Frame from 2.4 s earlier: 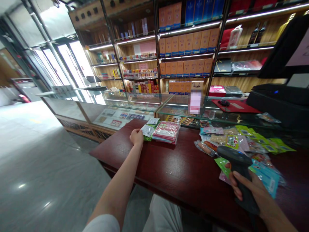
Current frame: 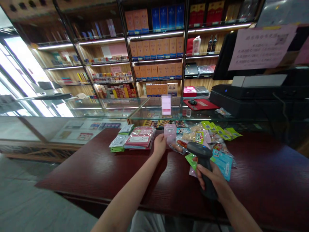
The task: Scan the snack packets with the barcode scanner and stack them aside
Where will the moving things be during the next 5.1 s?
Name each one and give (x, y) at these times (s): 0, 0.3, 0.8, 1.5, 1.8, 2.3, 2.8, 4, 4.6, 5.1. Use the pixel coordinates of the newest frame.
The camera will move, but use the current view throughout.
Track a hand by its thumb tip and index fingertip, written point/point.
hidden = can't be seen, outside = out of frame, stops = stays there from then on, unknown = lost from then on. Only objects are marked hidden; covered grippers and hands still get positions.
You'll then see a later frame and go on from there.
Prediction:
black handheld barcode scanner: (204, 165) (200, 168) (200, 169) (201, 169) (201, 171) (201, 172) (201, 171) (201, 171) (205, 166) (207, 161)
pink snack packet: (170, 133) (166, 139) (164, 138) (163, 136) (147, 132) (117, 137) (120, 141) (122, 141) (119, 140) (119, 140)
left hand: (167, 136)/(169, 137) (163, 141)/(162, 143) (160, 141)/(160, 142) (160, 139)/(159, 141) (144, 136)/(143, 137) (110, 138)/(113, 139) (112, 143)/(114, 142) (120, 144)/(122, 141) (163, 135)/(164, 131) (180, 134)/(182, 127)
right hand: (196, 164)/(194, 160) (193, 168)/(191, 162) (191, 170)/(193, 167) (195, 170)/(194, 166) (196, 173)/(193, 168) (195, 174)/(195, 171) (195, 173)/(194, 169) (195, 173)/(194, 170) (199, 165)/(196, 158) (200, 158)/(198, 156)

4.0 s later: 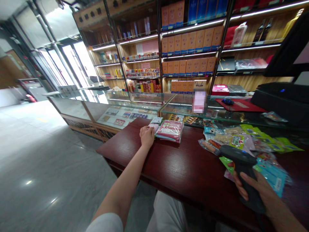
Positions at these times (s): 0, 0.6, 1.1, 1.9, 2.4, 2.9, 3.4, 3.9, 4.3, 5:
black handheld barcode scanner: (243, 171) (250, 168) (252, 163) (248, 166) (240, 176) (236, 178) (235, 180) (233, 184) (224, 181) (228, 182)
blue snack packet: (211, 122) (211, 122) (211, 122) (198, 123) (196, 135) (194, 133) (194, 133) (190, 128) (156, 120) (151, 127)
left hand: (153, 130)/(154, 128) (195, 128)/(196, 125) (210, 132)/(213, 125) (194, 128)/(197, 129) (195, 138)/(193, 138) (192, 138)/(191, 137) (192, 138)/(190, 137) (186, 133)/(185, 133) (152, 124)/(154, 124) (144, 128)/(145, 128)
right hand: (236, 172)/(233, 169) (243, 165)/(236, 158) (245, 158)/(239, 156) (241, 162)/(235, 158) (230, 171)/(226, 166) (224, 174)/(224, 171) (223, 175)/(224, 173) (220, 179)/(220, 174) (211, 177)/(214, 174) (215, 177)/(217, 173)

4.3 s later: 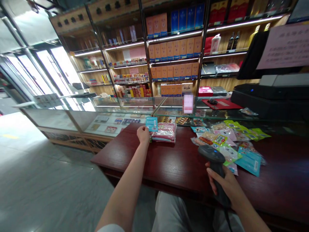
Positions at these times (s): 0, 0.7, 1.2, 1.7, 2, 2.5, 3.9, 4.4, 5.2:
black handheld barcode scanner: (216, 169) (219, 169) (224, 168) (237, 165) (238, 159) (236, 159) (225, 167) stops
blue snack packet: (152, 124) (147, 131) stops
blue snack packet: (198, 130) (198, 130) (198, 130) (198, 130) (198, 130) (198, 128) (190, 131) (191, 131) (159, 121)
left hand: (148, 128)/(150, 128) (140, 132)/(141, 132) (141, 130)/(140, 129) (186, 127)/(186, 123) (197, 130)/(196, 126) (196, 132)/(195, 133) (188, 135)/(186, 137) (188, 136)/(186, 137) (154, 126)/(155, 128)
right hand: (206, 167)/(208, 165) (209, 166)/(210, 164) (215, 165)/(214, 163) (227, 160)/(225, 160) (230, 155)/(227, 155) (228, 154)/(225, 156) (213, 164)/(215, 164) stops

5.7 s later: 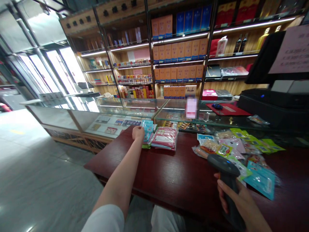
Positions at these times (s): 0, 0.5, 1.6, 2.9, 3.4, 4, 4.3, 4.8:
black handheld barcode scanner: (228, 181) (225, 177) (231, 180) (283, 200) (262, 214) (258, 219) (254, 217) (252, 212)
green snack packet: (240, 169) (240, 169) (240, 169) (244, 167) (211, 152) (207, 151) stops
left hand: (143, 129)/(144, 129) (147, 126)/(146, 126) (162, 126)/(162, 123) (233, 176)/(228, 169) (203, 154)/(202, 152) stops
right hand: (216, 178)/(217, 175) (213, 174)/(215, 173) (220, 175)/(220, 173) (268, 193)/(262, 188) (247, 210)/(245, 202) (242, 215)/(239, 211) (240, 214)/(236, 207) (238, 206)/(233, 197)

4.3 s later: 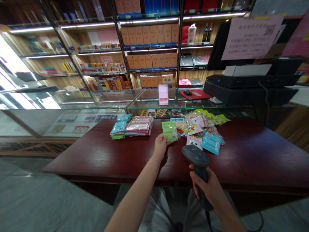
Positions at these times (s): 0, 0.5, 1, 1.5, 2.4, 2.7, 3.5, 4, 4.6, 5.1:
black handheld barcode scanner: (199, 170) (199, 167) (190, 150) (186, 150) (184, 151) (185, 150) (185, 151) (188, 151) (224, 156) (218, 157)
green snack packet: (169, 131) (169, 132) (159, 122) (128, 115) (126, 119) (134, 119) stops
pink snack packet: (194, 142) (194, 142) (194, 142) (194, 142) (194, 142) (194, 142) (194, 142) (194, 142) (196, 144) (189, 138)
left hand: (169, 135)/(170, 134) (168, 135)/(169, 135) (157, 127)/(159, 127) (127, 118)/(127, 119) (123, 119)/(122, 119) (131, 119)/(132, 120) (144, 123)/(140, 125) (157, 127)/(153, 123) (205, 153)/(193, 141) (184, 144)/(184, 145)
right hand: (190, 171)/(191, 168) (189, 166)/(190, 162) (184, 149)/(182, 147) (182, 147)/(179, 148) (180, 149)/(178, 149) (180, 148)/(178, 149) (181, 149)/(178, 148) (183, 149)/(181, 148) (215, 154)/(213, 151) (210, 154)/(208, 151)

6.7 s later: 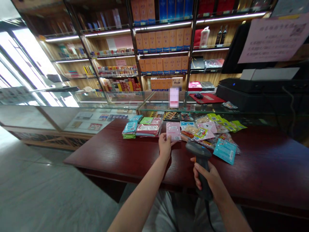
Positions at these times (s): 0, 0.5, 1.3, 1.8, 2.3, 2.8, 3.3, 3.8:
black handheld barcode scanner: (202, 166) (201, 165) (200, 163) (201, 162) (210, 162) (263, 173) (279, 182) (236, 165)
pink snack packet: (173, 131) (148, 123) (154, 123) (156, 122) stops
blue snack packet: (225, 151) (225, 151) (225, 151) (225, 151) (225, 151) (225, 151) (231, 145) (187, 132)
left hand: (171, 134)/(169, 135) (147, 125)/(145, 123) (152, 123)/(151, 122) (162, 125)/(161, 126) (185, 136)/(187, 132) (230, 152)/(225, 145) (232, 155)/(224, 136) (193, 138)/(181, 127)
right hand: (193, 163)/(193, 160) (194, 163)/(192, 161) (194, 162)/(192, 160) (195, 161)/(192, 160) (204, 157)/(200, 156) (251, 168)/(247, 164) (265, 176)/(259, 170) (227, 163)/(224, 159)

